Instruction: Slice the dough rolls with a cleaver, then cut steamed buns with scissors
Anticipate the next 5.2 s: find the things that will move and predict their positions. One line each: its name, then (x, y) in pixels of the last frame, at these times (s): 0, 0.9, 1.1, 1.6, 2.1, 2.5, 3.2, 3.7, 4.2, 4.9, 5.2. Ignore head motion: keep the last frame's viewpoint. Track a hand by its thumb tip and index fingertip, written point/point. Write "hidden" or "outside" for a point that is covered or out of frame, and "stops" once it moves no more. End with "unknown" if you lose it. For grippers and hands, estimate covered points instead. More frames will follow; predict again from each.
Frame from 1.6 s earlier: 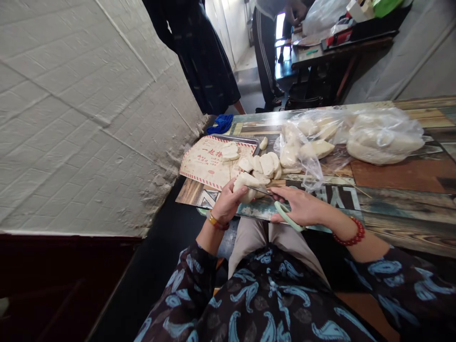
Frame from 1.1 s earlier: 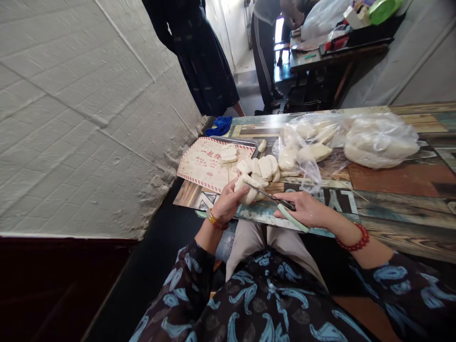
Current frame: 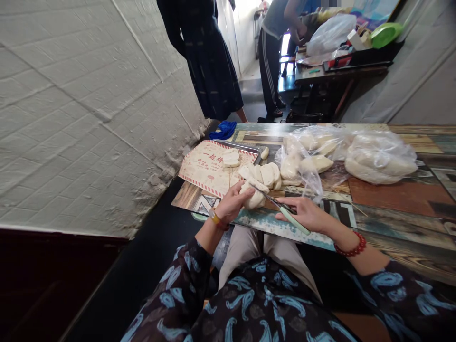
scissors with pale green handles: (281, 208) (276, 204) (276, 204) (282, 197) (282, 213) (280, 213) (282, 214) (280, 212) (281, 212) (282, 209) (278, 208)
steamed bun: (252, 194) (250, 195) (250, 196) (240, 192) (241, 193) (245, 194) (245, 193) (245, 194) (245, 194) (249, 193) (249, 194)
left hand: (256, 190)/(259, 183) (255, 189)/(260, 187) (255, 189)/(260, 188) (238, 188)/(242, 182) (243, 197)/(242, 182) (248, 199)/(249, 188) (247, 197)/(248, 187) (247, 198)/(248, 189) (249, 196)/(251, 190) (251, 194)/(256, 188) (253, 194)/(258, 189)
right hand: (275, 216)/(267, 206) (269, 212)/(265, 208) (268, 211)/(269, 213) (274, 209)/(269, 200) (279, 232)/(272, 202) (275, 232)/(270, 204) (276, 232)/(270, 207) (275, 231)/(269, 206) (274, 225)/(268, 208) (276, 223)/(269, 201) (271, 219)/(264, 203)

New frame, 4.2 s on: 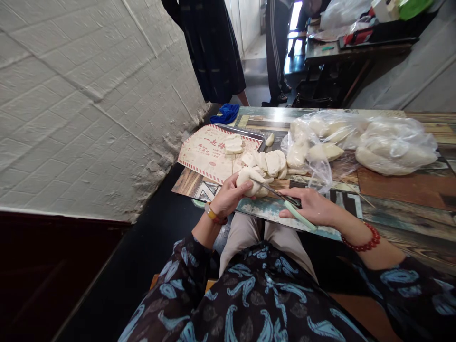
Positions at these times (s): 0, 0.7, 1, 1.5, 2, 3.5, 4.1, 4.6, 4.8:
scissors with pale green handles: (286, 201) (288, 199) (285, 197) (288, 196) (283, 194) (333, 181) (326, 186) (327, 196) (330, 196)
steamed bun: (249, 181) (254, 181) (254, 182) (255, 184) (256, 183) (242, 178) (283, 157) (345, 141) (337, 144)
left hand: (254, 184)/(256, 178) (257, 182)/(261, 176) (259, 182)/(263, 176) (257, 178)/(259, 174) (257, 181)/(261, 178) (241, 179)/(244, 172) (285, 160)/(280, 150) (348, 143)/(344, 134) (344, 143)/(334, 141)
right hand: (279, 214)/(273, 196) (281, 212)/(274, 190) (276, 208)/(269, 191) (279, 205)/(274, 192) (276, 207)/(268, 188) (322, 195)/(319, 178) (338, 201)/(332, 181) (349, 194)/(330, 184) (351, 192)/(335, 186)

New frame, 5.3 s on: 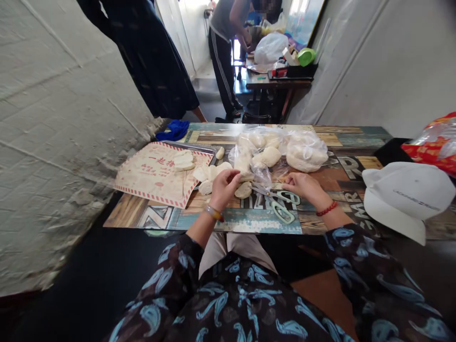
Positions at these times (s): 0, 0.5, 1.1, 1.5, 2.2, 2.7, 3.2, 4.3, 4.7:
bamboo skewer: (281, 181) (309, 188) (224, 235) (247, 224) (270, 219) (263, 226) (262, 227) (232, 232) (231, 234)
left hand: (242, 175)/(242, 174) (198, 198)/(200, 195) (197, 219)/(202, 218) (225, 199)/(228, 198) (224, 176)/(217, 175) (211, 181)/(206, 167) (214, 182)/(214, 180) (202, 206)/(201, 194) (202, 205)/(199, 194)
right hand: (284, 184)/(288, 185) (325, 194)/(323, 197) (236, 246)/(233, 244) (245, 220)/(242, 221) (262, 207)/(258, 209) (255, 210)/(255, 210) (254, 209)/(254, 210) (239, 240)/(236, 241) (239, 241)/(236, 243)

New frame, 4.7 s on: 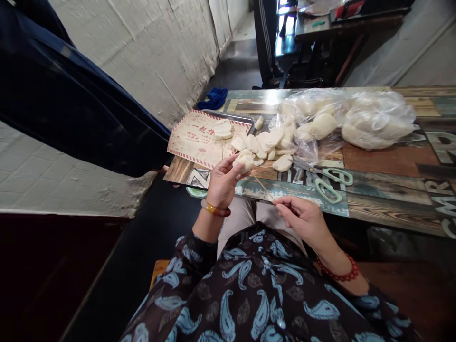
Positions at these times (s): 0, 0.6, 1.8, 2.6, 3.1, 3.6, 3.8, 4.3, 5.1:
bamboo skewer: (271, 197) (270, 195) (263, 187) (272, 191) (272, 191) (266, 191) (274, 189) (289, 180) (295, 179)
steamed bun slice: (244, 161) (246, 164) (245, 162) (253, 171) (256, 174) (258, 177) (268, 178) (283, 171) (290, 169)
left hand: (245, 165)/(241, 156) (247, 166)/(244, 158) (236, 156)/(243, 153) (256, 172)/(259, 166) (257, 173)/(260, 169) (259, 175)/(261, 173) (257, 169)/(261, 165) (263, 138)/(260, 133) (267, 141)/(264, 133)
right hand: (277, 205)/(273, 207) (276, 204)/(272, 206) (267, 196)/(265, 197) (275, 196)/(271, 197) (275, 195)/(270, 195) (268, 192)/(263, 192) (275, 193)/(271, 193) (288, 186)/(284, 186) (295, 185)/(289, 185)

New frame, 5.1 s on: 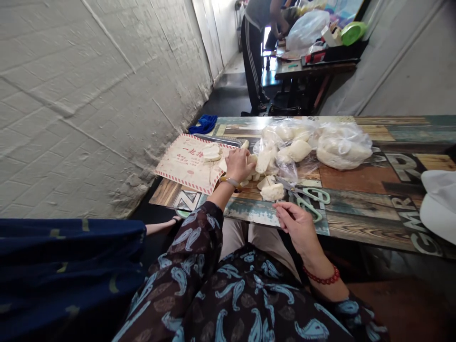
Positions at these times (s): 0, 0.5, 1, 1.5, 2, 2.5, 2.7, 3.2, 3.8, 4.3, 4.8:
bamboo skewer: (276, 201) (272, 203) (261, 214) (260, 219) (257, 217) (256, 215) (256, 215) (252, 215) stops
steamed bun slice: (272, 192) (268, 193) (255, 206) (254, 210) (251, 209) (250, 207) (250, 207) stops
steamed bun slice: hidden (238, 168) (224, 186) (230, 189) (222, 185) (223, 183) (221, 180) (221, 182) stops
left hand: (252, 164)/(250, 157) (237, 162)/(236, 162) (227, 191)/(230, 180) (230, 193)/(232, 184) (229, 196)/(225, 175) (228, 191)/(223, 173) (217, 180)/(227, 178) (222, 182)/(227, 182) (224, 184)/(229, 182) stops
right hand: (277, 208)/(272, 207) (273, 209)/(269, 208) (266, 220)/(261, 218) (264, 225)/(260, 223) (261, 223)/(257, 221) (261, 220)/(256, 220) (261, 221)/(256, 220) (257, 220)/(252, 219) stops

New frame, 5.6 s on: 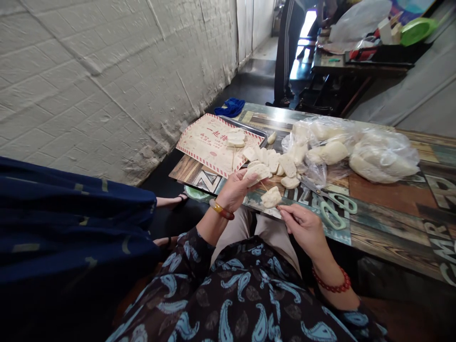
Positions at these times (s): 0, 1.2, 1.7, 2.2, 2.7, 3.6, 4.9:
bamboo skewer: (277, 207) (273, 203) (272, 206) (270, 203) (269, 203) (273, 206) (285, 216)
steamed bun slice: (271, 198) (267, 193) (266, 195) (264, 193) (264, 193) (267, 192) (279, 207)
steamed bun slice: (257, 173) (259, 174) (259, 177) (262, 178) (260, 179) (260, 180) (275, 195)
left hand: (261, 174)/(263, 170) (258, 174)/(259, 170) (256, 174)/(258, 176) (260, 175)/(261, 179) (264, 184)/(264, 176) (267, 185)/(265, 179) (255, 166)/(254, 165)
right hand: (282, 212)/(275, 211) (276, 207)/(270, 206) (276, 209)/(270, 208) (273, 205)/(267, 205) (271, 205)/(266, 203) (278, 214)/(271, 214) (288, 218)/(283, 221)

